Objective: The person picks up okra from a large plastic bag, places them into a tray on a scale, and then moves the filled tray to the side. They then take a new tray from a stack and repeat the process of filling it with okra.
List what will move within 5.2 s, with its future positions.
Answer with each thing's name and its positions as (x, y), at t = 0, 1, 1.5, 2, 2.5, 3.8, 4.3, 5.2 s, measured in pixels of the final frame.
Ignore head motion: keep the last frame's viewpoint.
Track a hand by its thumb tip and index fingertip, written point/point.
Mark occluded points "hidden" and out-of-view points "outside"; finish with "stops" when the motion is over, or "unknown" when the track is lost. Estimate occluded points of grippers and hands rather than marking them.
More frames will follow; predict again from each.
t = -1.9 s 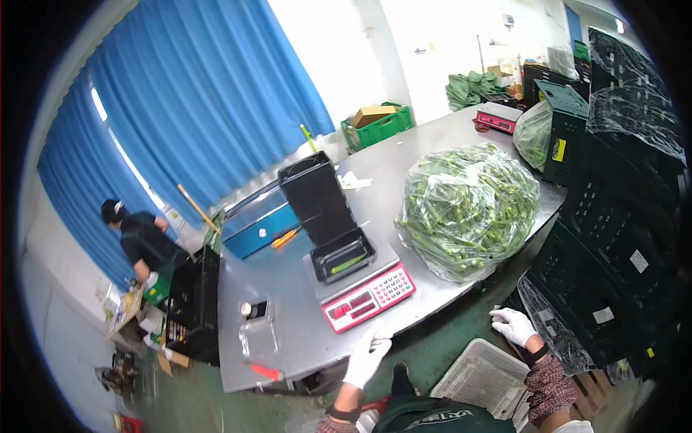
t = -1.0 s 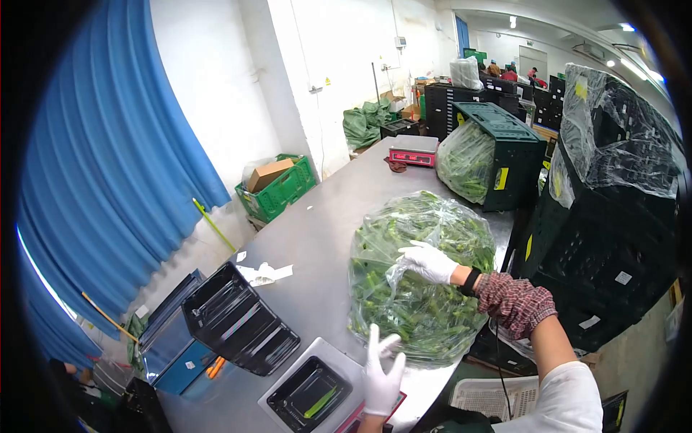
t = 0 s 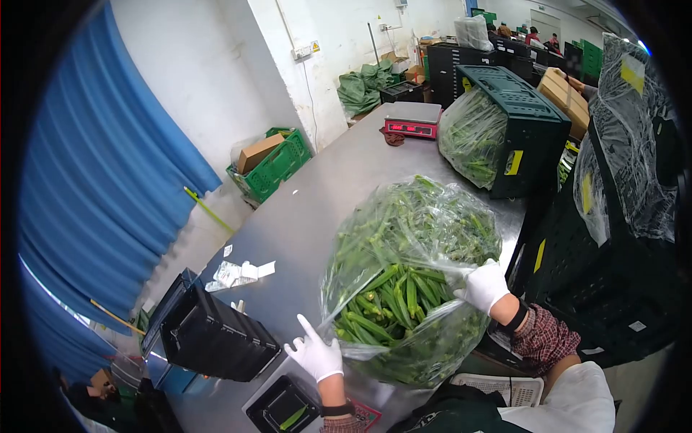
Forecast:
bunch of green okra: hidden hidden (449, 329) (398, 354) (351, 372) (347, 382) (366, 411) (350, 389)
left hand: (333, 339)/(296, 316) (316, 364)/(285, 345) (364, 368)/(338, 345) (369, 352)/(353, 330) (340, 369)/(347, 345) (340, 392)/(335, 363) (328, 394)/(364, 381) (347, 386)/(356, 366)
right hand: (457, 287)/(469, 284) (479, 213)/(476, 207) (461, 347)/(460, 325) (377, 351)/(376, 325) (387, 341)/(377, 328) (356, 392)/(354, 383) (387, 401)/(376, 396) (411, 303)/(411, 299)

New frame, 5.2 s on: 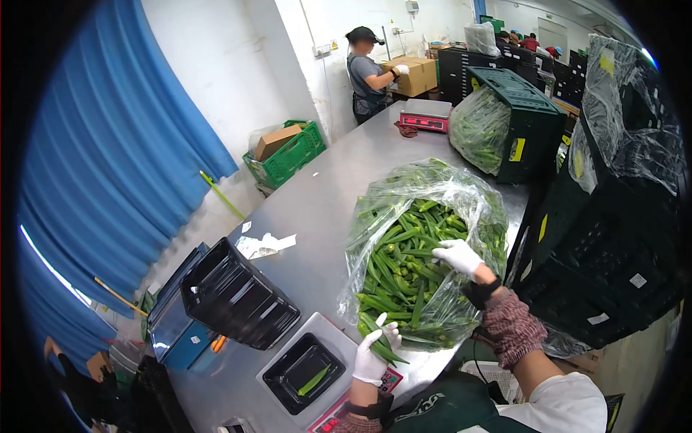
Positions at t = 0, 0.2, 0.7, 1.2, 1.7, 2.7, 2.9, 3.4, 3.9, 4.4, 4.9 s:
bunch of green okra: (378, 339) (388, 336) (394, 345) (384, 345) (388, 328) (401, 344) (381, 346) (370, 349) (321, 364) (295, 381) (302, 378)
left hand: (377, 333)/(384, 316) (384, 326)/(398, 311) (377, 333)/(402, 319) (382, 338)/(385, 319) (396, 327)/(395, 310) (406, 340)/(402, 325) (364, 338)/(379, 321) (340, 341)/(367, 319) (316, 369)/(324, 351) (302, 391)/(283, 378) (282, 394)/(266, 376)
right hand: (435, 254)/(433, 253) (439, 269)/(423, 273) (424, 321)/(406, 327) (423, 275)/(427, 263) (410, 295)/(406, 295) (422, 315)/(420, 308) (420, 309)/(411, 304) (396, 314)/(378, 318) (340, 388)/(321, 341) (310, 385)/(285, 359) (386, 269)/(384, 249)

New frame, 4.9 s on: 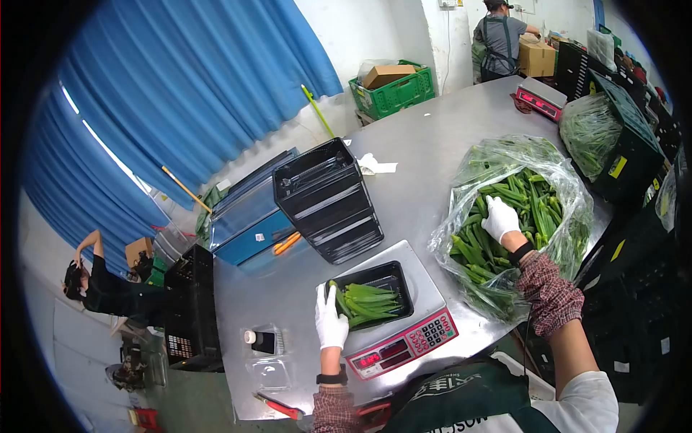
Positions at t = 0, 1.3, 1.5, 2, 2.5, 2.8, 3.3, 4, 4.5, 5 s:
bunch of green okra: (369, 301) (376, 297) (378, 299) (376, 298) (378, 299) (382, 298) (383, 301) (374, 303) stops
few green okra pods: hidden (489, 259) (491, 267) (487, 278) (478, 289) (475, 290) hidden hidden hidden hidden
left hand: (341, 312)/(333, 288) (373, 301)/(376, 281) (374, 303)/(382, 278) (366, 310)/(372, 282) (367, 305)/(376, 277) (376, 298)/(386, 268) (378, 291)/(381, 266) (498, 300)/(490, 268) (495, 297)/(492, 273) (513, 283)/(530, 285)
right hand: (486, 221)/(489, 200) (499, 274)/(492, 247) (502, 281)/(496, 254) (496, 294)/(491, 268) (484, 302)/(480, 279) (483, 303)/(475, 280) (506, 241)/(518, 215) (558, 363)/(571, 338) (495, 192)/(493, 191) (527, 312)/(519, 289)

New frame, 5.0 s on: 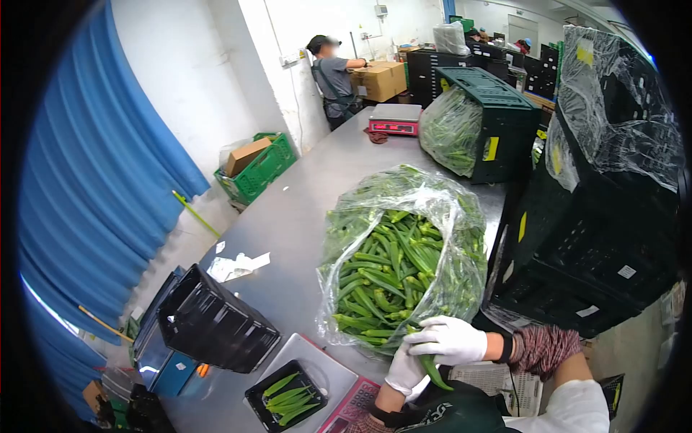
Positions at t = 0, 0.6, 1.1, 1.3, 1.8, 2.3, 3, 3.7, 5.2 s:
bunch of green okra: (430, 366) (399, 354) (409, 350) (388, 345) (332, 353) (343, 352) (341, 354) (392, 370) (360, 362)
left hand: (409, 335)/(429, 328) (406, 340)/(411, 323) (402, 338)/(416, 326) (382, 334)/(388, 319) (323, 345)/(311, 330) (338, 348)/(319, 327) (330, 347)/(315, 327) (392, 365)/(395, 344) (346, 353)/(351, 334)
right hand: (433, 359)/(409, 349) (433, 280)/(436, 266) (425, 318)/(409, 308) (414, 251)/(421, 241) (368, 336)/(367, 330) (390, 383)/(388, 376) (393, 371)/(395, 371) (392, 331)/(389, 300) (388, 280)/(392, 271)

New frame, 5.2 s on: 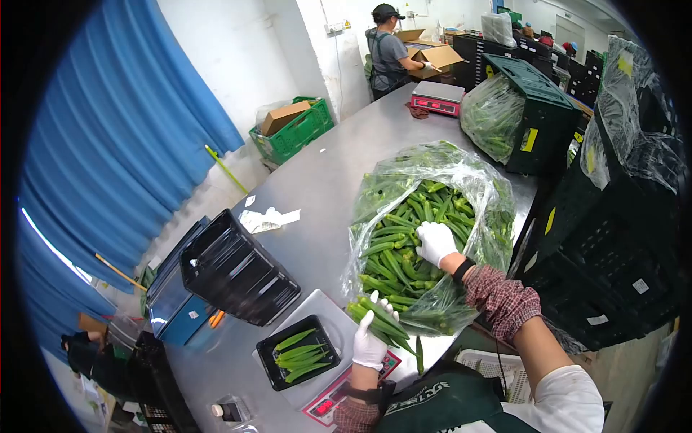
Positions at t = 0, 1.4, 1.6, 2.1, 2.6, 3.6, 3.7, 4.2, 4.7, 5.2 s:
black plastic tray: (297, 353) (297, 353) (297, 353) (297, 353) (297, 353) (294, 367) (295, 367) (297, 367) (298, 370) (216, 351)
bunch of green okra: (302, 359) hidden hidden hidden hidden hidden hidden hidden hidden (217, 356)
bunch of green okra: (381, 324) (288, 367) (288, 367) (299, 359) (297, 374) (290, 375) (292, 373) (293, 374) (294, 375) (216, 356)
pair of green okra pods: (419, 355) (419, 355) (419, 355) (415, 361) (320, 361) (317, 358) (318, 362) (321, 354) (327, 291) (223, 253)
left hand: (369, 312)/(375, 294) (249, 404)/(237, 393) (251, 391)/(236, 378) (305, 366)/(295, 348) (292, 390)/(276, 372) (277, 386)/(259, 370) (280, 382)/(263, 366) (273, 390)/(245, 374) (269, 396)/(250, 383) (204, 375)/(192, 371)
right hand: (418, 247)/(423, 239) (305, 344)/(286, 323) (393, 357)/(385, 349) (416, 366)/(410, 360) (331, 362)/(323, 353) (321, 356)/(321, 349) (321, 359)/(319, 354) (326, 358)/(329, 348) (324, 303)/(322, 299) (232, 253)/(224, 245)

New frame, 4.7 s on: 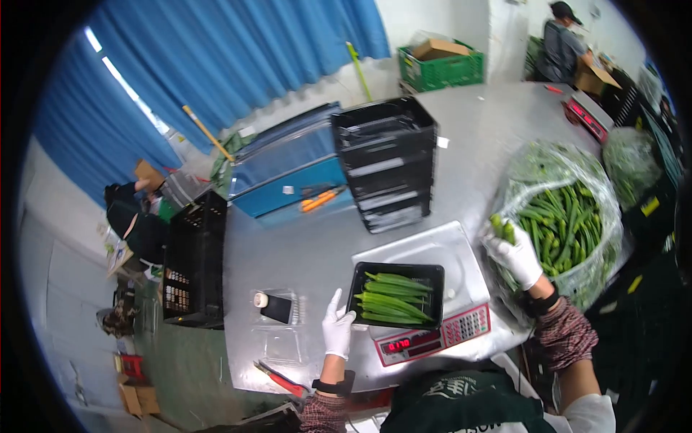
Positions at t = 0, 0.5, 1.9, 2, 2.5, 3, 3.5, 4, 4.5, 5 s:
black plastic tray: (396, 296) (296, 238) (293, 233) stops
black plastic tray: hidden (379, 126) (432, 286) stops
bunch of green okra: (394, 300) (296, 243) (292, 236) stops
pair of green okra pods: (503, 229) (414, 133) (445, 307) (438, 294) (429, 300) stops
bunch of green okra: hidden hidden hidden hidden hidden (485, 296) (494, 299) (512, 300) (493, 302) (499, 302)
left hand: (351, 312)/(335, 289) (270, 259)/(256, 250) (407, 315)/(382, 290) (408, 316)/(387, 290) (453, 318)/(445, 286) (497, 283)/(497, 272) (511, 287)/(504, 263) (524, 291)/(522, 271) (499, 291)/(500, 275) (501, 293)/(517, 273)
right hand: (491, 239)/(490, 234) (424, 139)/(417, 127) (455, 322)/(454, 304) (456, 309)/(453, 290) (536, 243)/(535, 235) (531, 256)/(539, 239) (544, 230)/(553, 217) (558, 261)/(555, 258) (539, 234)/(537, 220) (553, 237)/(556, 218)

